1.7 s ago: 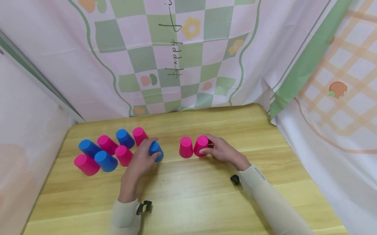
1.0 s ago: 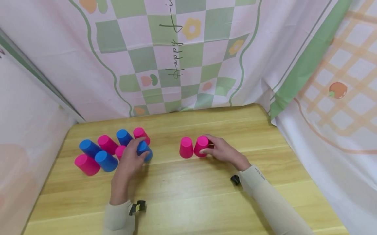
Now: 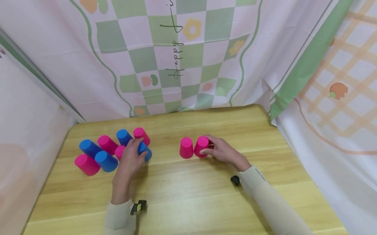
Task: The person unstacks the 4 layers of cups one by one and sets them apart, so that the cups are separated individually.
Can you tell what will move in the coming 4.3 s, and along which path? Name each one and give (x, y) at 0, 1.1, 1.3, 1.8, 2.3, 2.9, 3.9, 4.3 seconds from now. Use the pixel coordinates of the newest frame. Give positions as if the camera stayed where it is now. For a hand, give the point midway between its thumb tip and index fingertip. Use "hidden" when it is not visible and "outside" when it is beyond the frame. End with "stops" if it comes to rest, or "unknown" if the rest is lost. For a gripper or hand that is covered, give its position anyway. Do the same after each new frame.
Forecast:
left hand: (153, 145) (153, 144) (153, 144) (156, 138) (167, 137) (191, 141) (200, 144) (199, 145)

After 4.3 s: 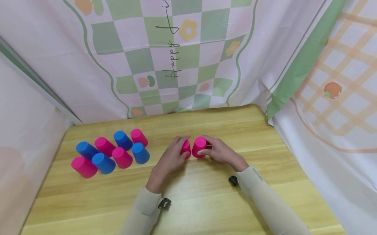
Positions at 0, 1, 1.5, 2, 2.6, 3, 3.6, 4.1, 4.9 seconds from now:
pink plastic cup: (186, 149) (177, 156) (175, 157) (169, 161) (160, 167) (152, 170) (137, 174) (127, 173) (117, 174)
left hand: (197, 145) (189, 151) (187, 154) (181, 158) (172, 163) (164, 166) (148, 169) (136, 170) (126, 172)

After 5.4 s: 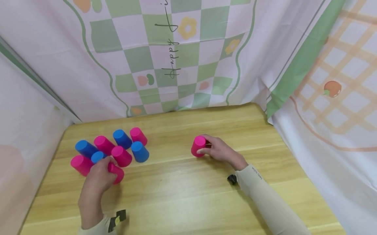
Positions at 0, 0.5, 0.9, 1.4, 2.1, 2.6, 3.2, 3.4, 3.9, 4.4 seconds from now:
pink plastic cup: (199, 146) (199, 146) (199, 146) (199, 146) (199, 146) (199, 146) (201, 147) (200, 147) (190, 149) (176, 154)
left hand: (125, 172) (125, 171) (121, 167) (130, 157) (182, 151) (206, 138) (212, 141) (212, 142) (201, 145) (187, 149)
right hand: (204, 146) (204, 146) (204, 147) (204, 147) (204, 147) (204, 149) (220, 145) (221, 146) (217, 147) (215, 146)

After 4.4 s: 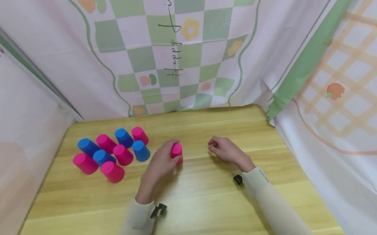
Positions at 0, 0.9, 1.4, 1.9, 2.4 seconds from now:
pink plastic cup: (177, 153) (148, 165) (137, 166) (134, 166) (134, 167)
left hand: (188, 149) (158, 159) (146, 161) stops

